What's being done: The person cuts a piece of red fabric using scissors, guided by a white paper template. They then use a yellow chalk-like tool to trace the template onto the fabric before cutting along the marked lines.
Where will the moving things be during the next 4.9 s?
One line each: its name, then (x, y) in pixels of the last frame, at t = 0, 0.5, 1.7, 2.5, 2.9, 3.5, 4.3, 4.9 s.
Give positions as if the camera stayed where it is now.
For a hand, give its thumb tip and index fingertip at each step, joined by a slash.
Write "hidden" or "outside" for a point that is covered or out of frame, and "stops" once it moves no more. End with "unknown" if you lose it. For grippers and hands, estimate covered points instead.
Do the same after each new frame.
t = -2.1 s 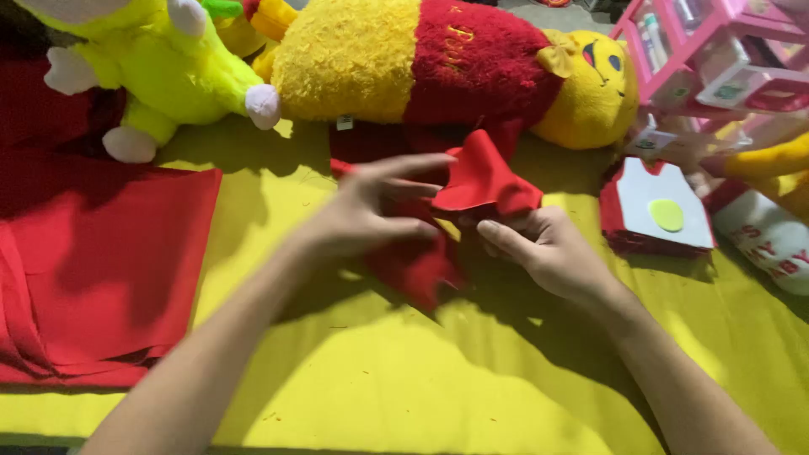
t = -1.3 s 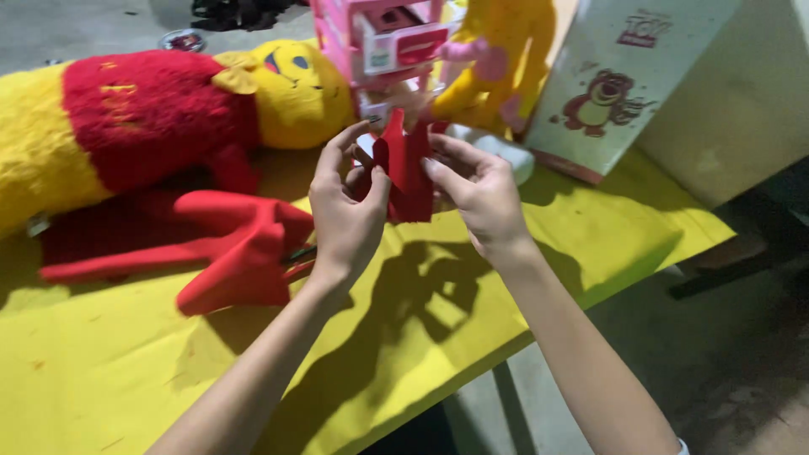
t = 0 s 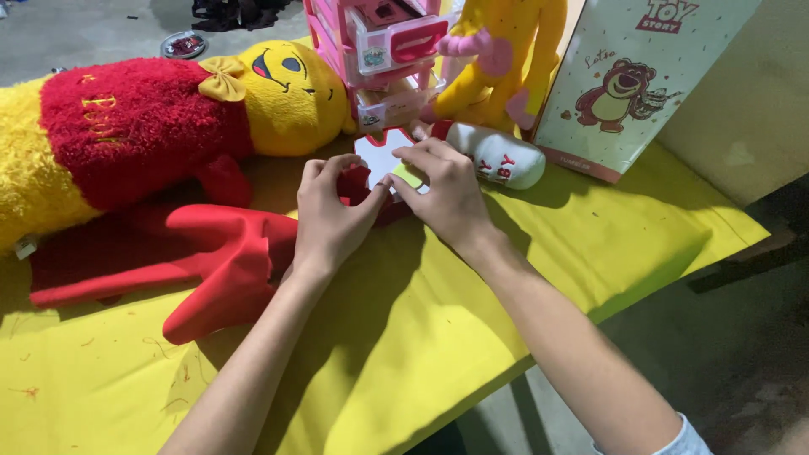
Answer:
long red fabric strip: (209, 259) (209, 259) (209, 259) (209, 259) (209, 259) (209, 259) (6, 304) (101, 305)
small red vest-shaped fabric cutout: (354, 187) (343, 178) (334, 164) (389, 174) stops
yellow tailor's chalk: (407, 176) (449, 145) hidden (384, 283) stops
red and green thread snips: (268, 278) (268, 278) (268, 278) hidden hidden hidden (163, 273) (179, 226)
left hand: (386, 181)/(359, 164) (369, 182)/(345, 158) (317, 144)/(307, 131) (368, 185)/(358, 145) (364, 180)/(365, 168) (350, 157)/(357, 162) (34, 249)/(63, 232) (79, 272)/(103, 252)
right hand: (388, 175)/(389, 152) (459, 137)/(446, 127) (393, 233)/(362, 222) (408, 157)/(405, 149) (400, 151)/(395, 144) (405, 137)/(394, 131) (223, 261)/(259, 262) (183, 260)/(221, 238)

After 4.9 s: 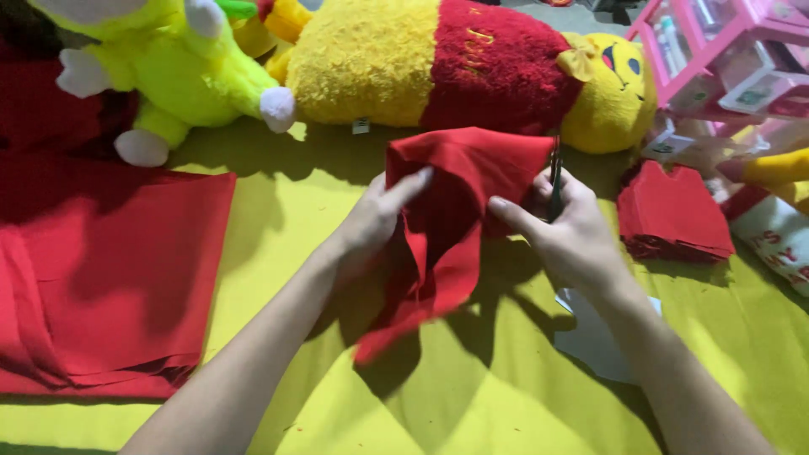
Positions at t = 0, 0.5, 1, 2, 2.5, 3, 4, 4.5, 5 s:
long red fabric strip: (455, 209) (469, 171) (476, 199) (485, 178) (512, 220) (501, 202) (470, 144) (486, 144) (499, 137)
red and green thread snips: (556, 177) (670, 143) (604, 163) (584, 176) (668, 156) (616, 160) (653, 40) (594, 180) (594, 208)
left hand: (441, 172)/(451, 164) (381, 170)/(415, 143) (404, 208)/(389, 208) (428, 166)/(427, 163) (479, 216)/(495, 233) (464, 223)/(451, 149) (381, 98)/(383, 104) (443, 191)/(452, 183) (557, 349)/(580, 313)
right hand: (496, 200)/(539, 198) (594, 144)/(622, 167) (580, 177)/(596, 189) (527, 186)/(558, 219) (566, 170)/(619, 201) (545, 167)/(582, 200) (562, 75)/(609, 90) (560, 200)/(575, 196) (571, 212)/(581, 230)

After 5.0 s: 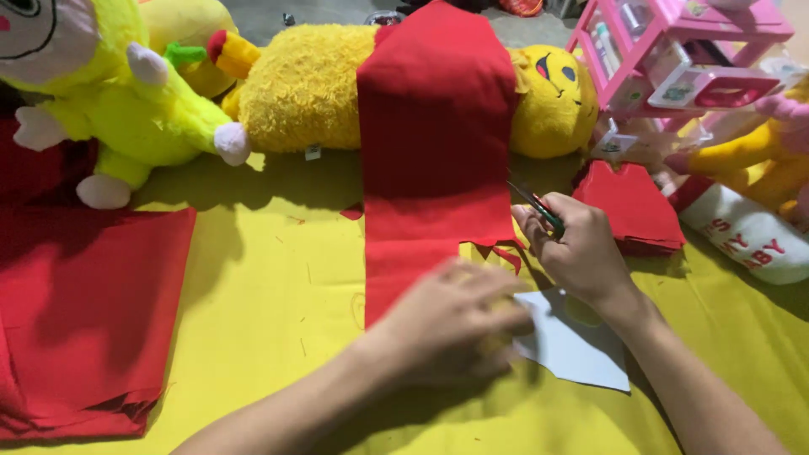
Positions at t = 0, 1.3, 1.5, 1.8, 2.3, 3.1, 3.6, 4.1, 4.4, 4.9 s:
white paper template: (573, 337) (526, 314) (521, 311) (517, 324) (524, 323) (488, 291) (492, 257) (522, 216) (522, 213) (453, 259)
red and green thread snips: (540, 211) (507, 231) (501, 235) (556, 224) (535, 226) (510, 229) (581, 210) (624, 196) (586, 219) (520, 237)
left hand: (511, 354)/(528, 316) (481, 316)/(481, 274) (479, 316)/(482, 270) (455, 283)/(477, 255) (498, 345)/(489, 287) (448, 289)/(469, 251) (445, 239)/(447, 190) (452, 314)/(449, 251) (457, 306)/(446, 237) (455, 300)/(441, 227)
right hand: (521, 217)/(533, 233) (508, 245)/(525, 241) (504, 254)/(525, 247) (532, 211)/(542, 234) (514, 218)/(537, 246) (515, 237)/(540, 239) (521, 208)/(554, 238) (571, 182)/(606, 227) (559, 188)/(580, 221) (485, 237)/(499, 261)

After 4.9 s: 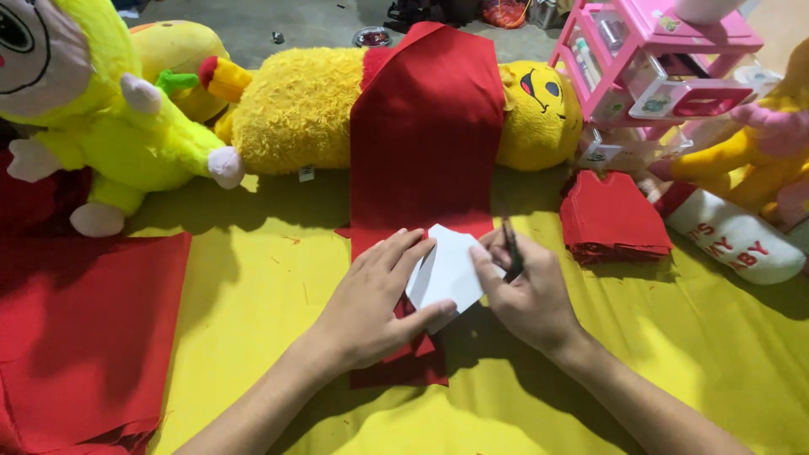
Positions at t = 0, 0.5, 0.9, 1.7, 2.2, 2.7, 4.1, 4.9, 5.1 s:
white paper template: (446, 273) (406, 301) (390, 319) (393, 328) (398, 309) (406, 271) (399, 264) stops
red and green thread snips: (511, 249) (471, 274) (472, 276) (473, 277) (474, 277) (460, 308) (467, 282) (492, 258) (492, 255)
left hand: (450, 313)/(434, 242) (398, 343)/(402, 280) (387, 370)/(412, 290) (387, 386)/(404, 306) (402, 331)/(408, 265) (400, 289)/(383, 236) (398, 293)/(403, 256) stops
right hand: (477, 250)/(491, 273) (469, 276)/(485, 281) (484, 289)/(494, 284) (488, 291)/(495, 285) (484, 286)/(489, 283) (456, 302)/(466, 292) (463, 278)/(485, 287) (491, 260)/(502, 275) (488, 257)/(498, 275)

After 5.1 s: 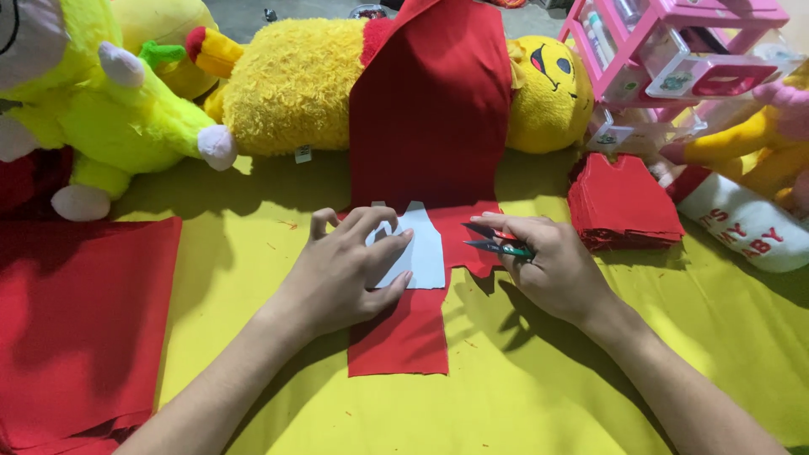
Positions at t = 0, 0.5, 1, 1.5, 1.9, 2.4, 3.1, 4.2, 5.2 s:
white paper template: (407, 249) (411, 250) (410, 248) (410, 248) (409, 248) (409, 249) (409, 248) (463, 229) (477, 225)
red and green thread snips: (499, 241) (550, 211) (530, 218) (490, 305) (504, 299) (506, 296) (500, 312) stops
left hand: (407, 280)/(407, 245) (416, 285)/(422, 243) (420, 287)/(421, 245) (411, 276)/(419, 245) (410, 276)/(419, 243) (420, 276)/(416, 245) (420, 276)/(418, 246) (460, 250)/(473, 220) (469, 245)/(486, 223)
right hand: (496, 244)/(506, 262) (531, 203)/(527, 250) (513, 214)/(499, 215) (499, 295)/(497, 294) (497, 270)/(517, 265) (535, 299)/(522, 264) (544, 289)/(529, 259) (527, 283)/(512, 259) (527, 283)/(502, 258)

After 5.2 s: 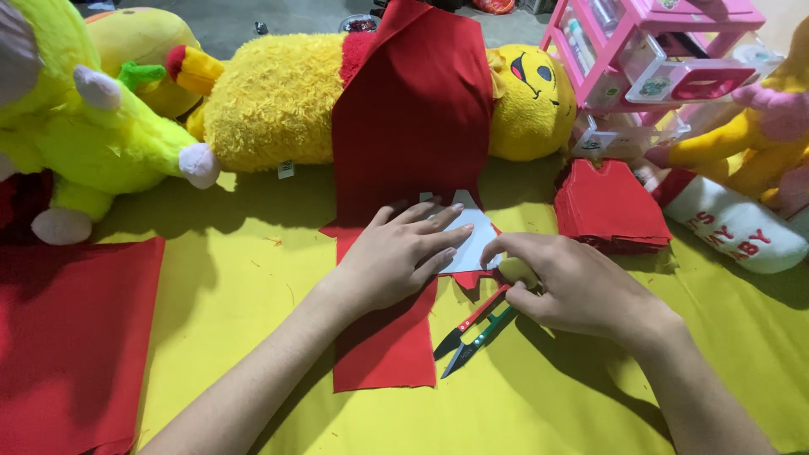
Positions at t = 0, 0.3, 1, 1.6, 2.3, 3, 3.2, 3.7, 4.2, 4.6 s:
white paper template: (461, 235) (464, 236) (463, 236) (464, 237) (457, 246) (456, 249) (456, 249) (385, 267) (370, 255) (378, 257)
yellow tailor's chalk: (516, 269) (484, 206) (466, 134) (458, 102) (448, 190) (449, 191) (449, 190) (438, 199) (398, 285) (460, 154)
left hand: (453, 256)/(470, 232) (450, 253)/(468, 231) (445, 257)/(465, 237) (452, 260)/(470, 229) (447, 258)/(451, 246) (448, 257)/(452, 247) (446, 256)/(451, 246) (376, 288)/(388, 276) (369, 283)/(382, 261) (378, 287)/(380, 265)
right hand: (512, 293)/(487, 268) (501, 216)/(492, 206) (482, 148)/(472, 134) (474, 112)/(469, 98) (461, 201)/(458, 182) (464, 204)/(459, 187) (462, 203)/(458, 185) (452, 210)/(443, 194) (408, 287)/(406, 282) (478, 167)/(465, 152)

